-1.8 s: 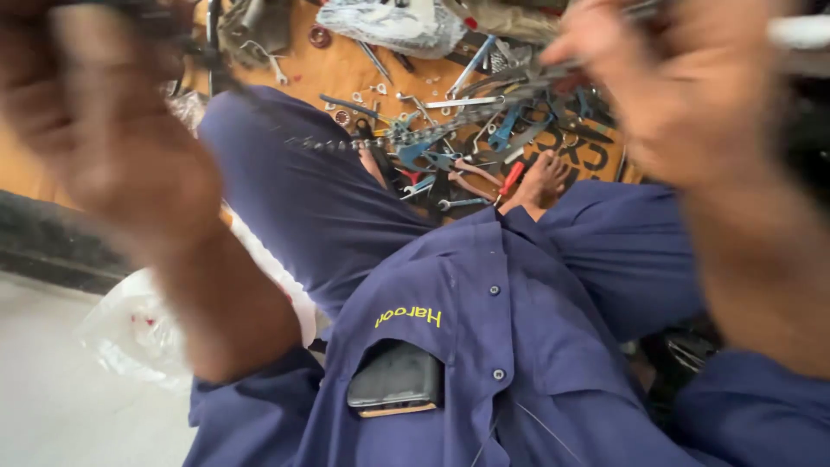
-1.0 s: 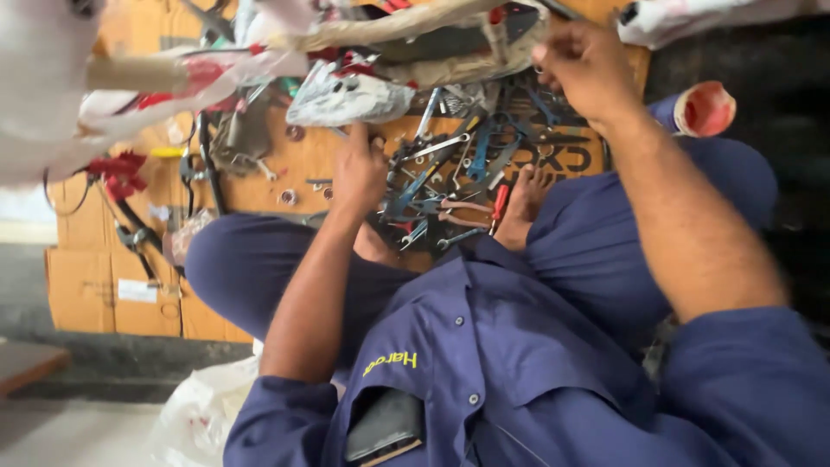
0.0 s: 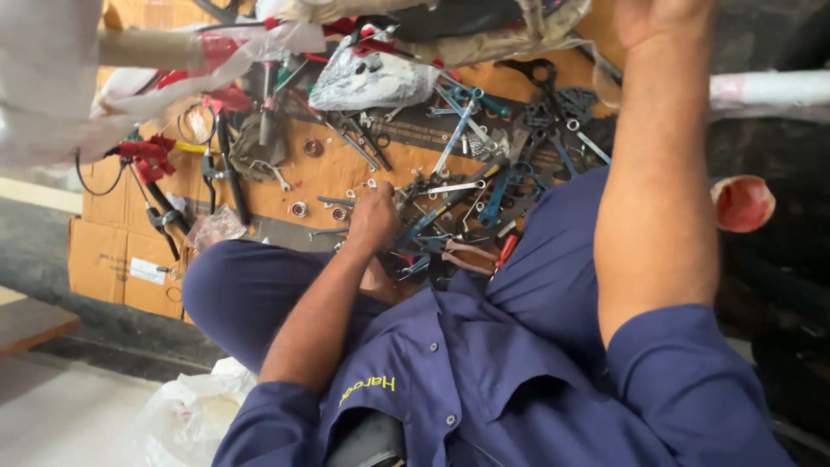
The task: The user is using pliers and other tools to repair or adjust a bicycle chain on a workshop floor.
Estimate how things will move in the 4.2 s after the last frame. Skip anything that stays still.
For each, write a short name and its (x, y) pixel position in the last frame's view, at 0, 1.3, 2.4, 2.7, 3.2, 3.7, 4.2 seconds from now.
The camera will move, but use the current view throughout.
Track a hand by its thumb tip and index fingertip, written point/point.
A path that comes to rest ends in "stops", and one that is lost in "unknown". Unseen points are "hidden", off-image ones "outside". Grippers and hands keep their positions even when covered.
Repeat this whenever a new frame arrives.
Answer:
black bicycle chain: (412, 201) (317, 246) (307, 229) (304, 228) (301, 219) (301, 224) (308, 222)
long light-blue wrench: (456, 134) (456, 134) (456, 134) (456, 134) (456, 134) (415, 98) (428, 58)
left hand: (393, 199)/(390, 194) (269, 233)/(271, 223) (252, 208)/(260, 200) (242, 211)/(247, 204) (254, 200)/(257, 192) stops
right hand: outside (393, 187)/(400, 183) (342, 211)/(334, 160) (342, 155)/(356, 104) (377, 175)/(378, 152) (381, 143)/(391, 125) (399, 164)/(427, 134)

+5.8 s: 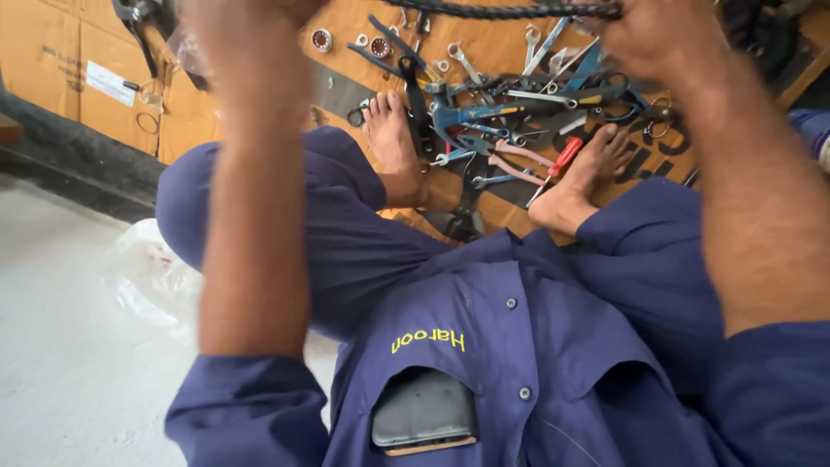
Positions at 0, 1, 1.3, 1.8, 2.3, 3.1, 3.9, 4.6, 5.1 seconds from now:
black bicycle chain: (480, 10) (524, 28) (517, 29) (516, 22) (514, 31) (511, 28) (508, 25) (488, 21) (473, 49)
hammer with gray steel handle: hidden outside outside outside outside (668, 56) outside outside (426, 2)
left hand: outside (457, 32)/(459, 34) (460, 27)/(452, 27) (454, 26)/(454, 28) (461, 21)/(461, 21) (461, 22)/(462, 27) (451, 25)/(451, 26) (441, 18)/(440, 23) (433, 32)/(432, 33)
right hand: (585, 26)/(591, 2) outside outside outside (722, 49)/(724, 64) (719, 141)/(736, 96) outside outside outside

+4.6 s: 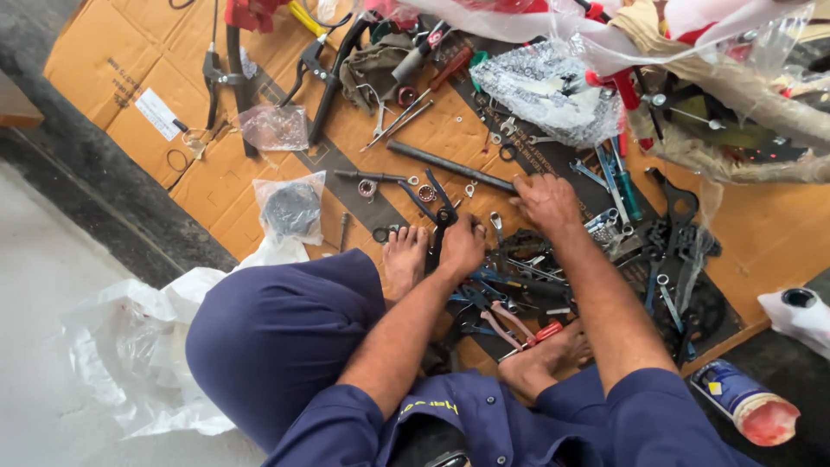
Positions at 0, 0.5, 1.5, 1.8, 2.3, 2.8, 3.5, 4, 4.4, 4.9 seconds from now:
black bicycle chain: (516, 244) (497, 256) (528, 252) (524, 255) (522, 256) (531, 253) (554, 237) (551, 243) (557, 240) (565, 243)
hammer with gray steel handle: (467, 171) (468, 194) stops
left hand: (481, 227)/(478, 227) (471, 231)/(469, 229) (490, 232)/(486, 231) (489, 236)/(488, 236) (495, 237)/(493, 237) (516, 247)/(515, 245) (541, 236)/(543, 227) (540, 243)/(540, 236) (543, 238)/(540, 233) (547, 233)/(544, 227)
right hand: (512, 201)/(513, 176) (478, 151)/(471, 129) (565, 227)/(571, 217) (565, 224)/(568, 215) (553, 233)/(565, 227) (537, 256)/(542, 252) (564, 241)/(567, 235) (559, 247)/(564, 240) (559, 263)/(574, 247) (486, 332)/(495, 316)

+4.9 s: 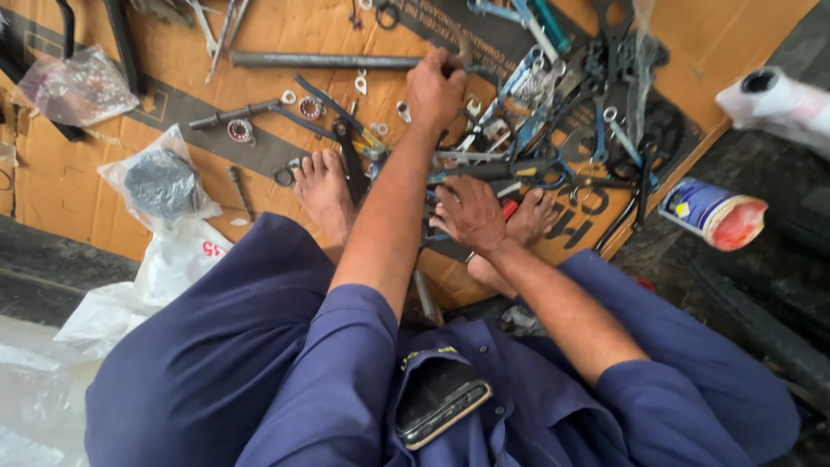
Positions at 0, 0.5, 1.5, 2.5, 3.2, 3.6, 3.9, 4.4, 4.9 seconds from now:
black bicycle chain: (485, 74) (486, 80) (470, 91) (478, 85) (461, 101) stops
blue claw hammer: (460, 175) (471, 210) (509, 109) (544, 96) (510, 100) (506, 103) (500, 99) stops
left hand: (460, 71)/(455, 64) (458, 77)/(454, 70) (458, 79)/(453, 71) (451, 82)/(449, 74) (450, 77)/(448, 73) (449, 79)/(446, 74) (456, 89)/(459, 68) stops
right hand: (434, 216)/(436, 196) (456, 220)/(457, 201) (509, 126)/(522, 109) (511, 119)/(524, 95) (500, 125)/(513, 103) (495, 127)/(509, 108) (494, 126)/(508, 106) (497, 125)/(510, 98) (493, 128)/(496, 104)

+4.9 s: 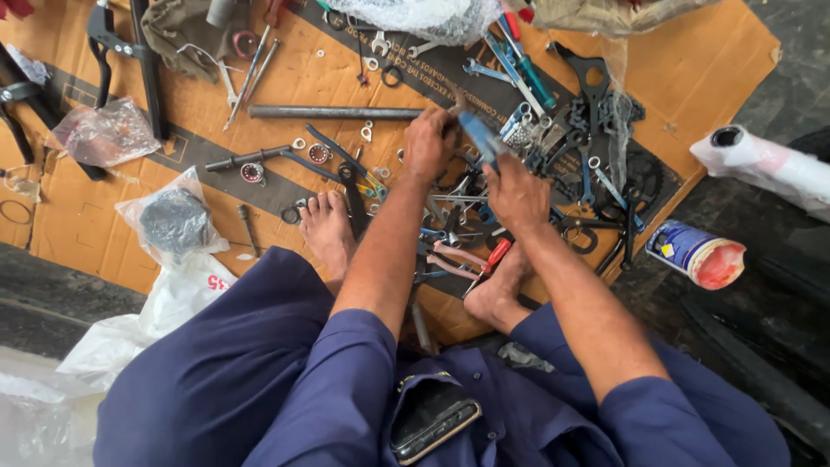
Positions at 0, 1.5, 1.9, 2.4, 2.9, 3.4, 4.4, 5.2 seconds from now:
black bicycle chain: (462, 145) (466, 167) (477, 169) (482, 164) (488, 159) (490, 161) hidden (493, 147)
blue claw hammer: (488, 145) (463, 259) (463, 261) (472, 268) (478, 274) (474, 283) (469, 295) (469, 295)
thin steel punch: (262, 70) (262, 70) (262, 70) (262, 70) (262, 70) (262, 70) (315, 100) (519, 125)
right hand: (486, 170)/(489, 150) (457, 267)/(453, 247) (447, 245)/(452, 233) (447, 284)/(440, 267) (468, 266)/(466, 259) (456, 260)/(454, 252) (327, 100)/(303, 79) (539, 127)/(546, 117)

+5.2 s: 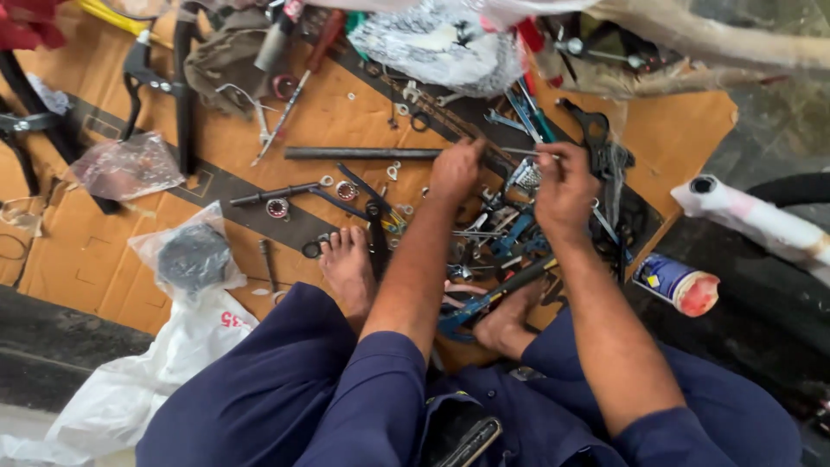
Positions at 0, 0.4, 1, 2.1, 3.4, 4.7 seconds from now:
black bicycle chain: (493, 175) (492, 179) (491, 180) (502, 181) (485, 189) (498, 236)
blue claw hammer: (493, 296) (493, 296) (493, 296) (493, 296) (542, 188) (498, 296)
thin steel punch: (524, 153) (517, 160) (506, 159) (502, 166) (487, 163) hidden
left hand: (477, 161)/(484, 145) (487, 165)/(483, 154) (483, 166)/(480, 153) (491, 167)/(493, 160) (470, 164)/(482, 159) (496, 224)/(496, 208)
right hand: (551, 151)/(555, 143) (523, 166)/(524, 158) (517, 164)/(516, 156) (486, 249)/(495, 225) (533, 201)/(539, 189) (509, 241)/(521, 217)

